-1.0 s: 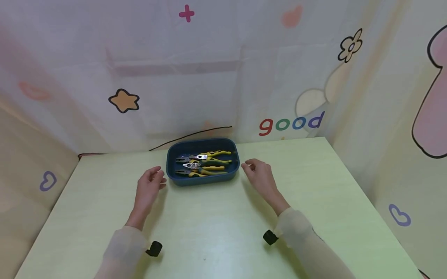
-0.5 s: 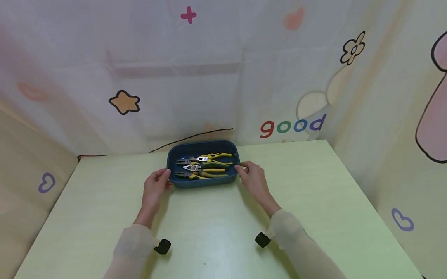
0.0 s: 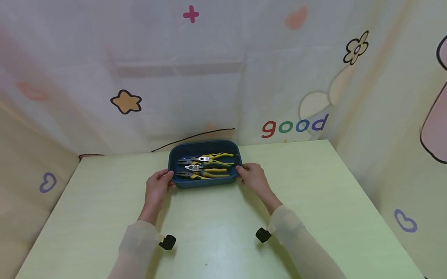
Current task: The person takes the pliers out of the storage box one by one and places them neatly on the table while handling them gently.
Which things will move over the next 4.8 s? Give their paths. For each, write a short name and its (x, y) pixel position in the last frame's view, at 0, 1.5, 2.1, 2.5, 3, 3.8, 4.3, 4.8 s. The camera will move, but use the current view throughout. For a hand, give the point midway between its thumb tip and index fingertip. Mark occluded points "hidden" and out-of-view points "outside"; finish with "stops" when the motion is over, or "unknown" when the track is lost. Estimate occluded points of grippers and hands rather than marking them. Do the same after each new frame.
dark blue plastic storage box: (205, 164) (205, 164) (206, 166) (207, 169) (208, 173) (209, 181) (210, 186) (210, 190)
pliers with green and yellow handles: (204, 169) (204, 169) (204, 170) (205, 173) (206, 177) (208, 185) (208, 190) (209, 194)
left hand: (177, 168) (177, 168) (177, 168) (178, 170) (179, 174) (179, 183) (179, 188) (179, 193)
right hand: (238, 167) (238, 168) (239, 171) (240, 175) (241, 181) (244, 189) (246, 194) (248, 200)

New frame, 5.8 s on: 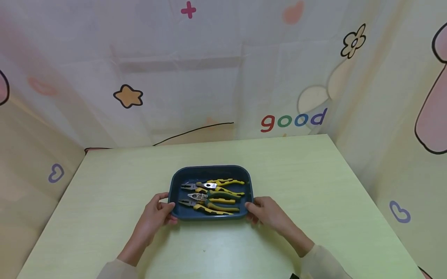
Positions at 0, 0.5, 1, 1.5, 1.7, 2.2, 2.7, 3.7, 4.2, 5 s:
right hand: (247, 205) (247, 208) (248, 210) (248, 211) (248, 211) (248, 209) (251, 194) (235, 197) (228, 200) (222, 203)

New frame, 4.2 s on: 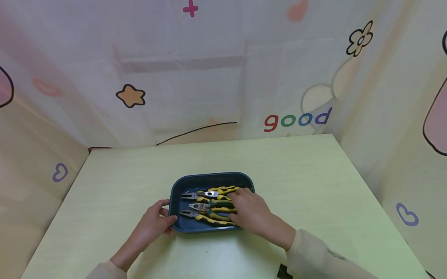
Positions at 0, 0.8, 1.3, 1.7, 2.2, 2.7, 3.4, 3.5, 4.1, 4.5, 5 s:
right hand: (231, 203) (224, 205) (224, 205) (223, 204) (222, 203) stops

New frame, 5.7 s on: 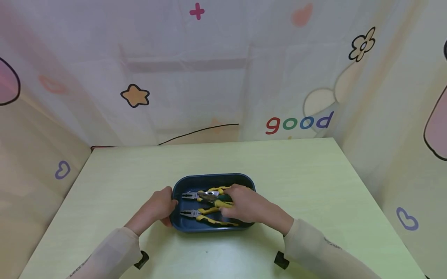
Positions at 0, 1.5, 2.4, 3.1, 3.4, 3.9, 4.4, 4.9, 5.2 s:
pliers with green and yellow handles: (220, 201) (269, 153) (270, 145) (267, 147) (263, 147) (260, 151) (259, 153) stops
right hand: (225, 197) (267, 158) (268, 153) (263, 153) (261, 154) (259, 157) stops

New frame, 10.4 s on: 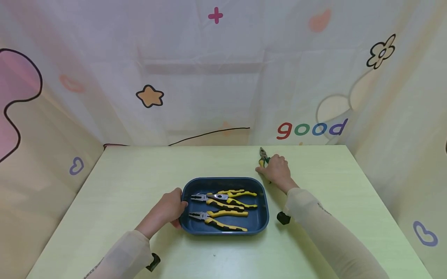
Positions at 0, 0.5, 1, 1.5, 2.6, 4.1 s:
right hand: (264, 164) (265, 164) (267, 164) (268, 163) (253, 171) (242, 195)

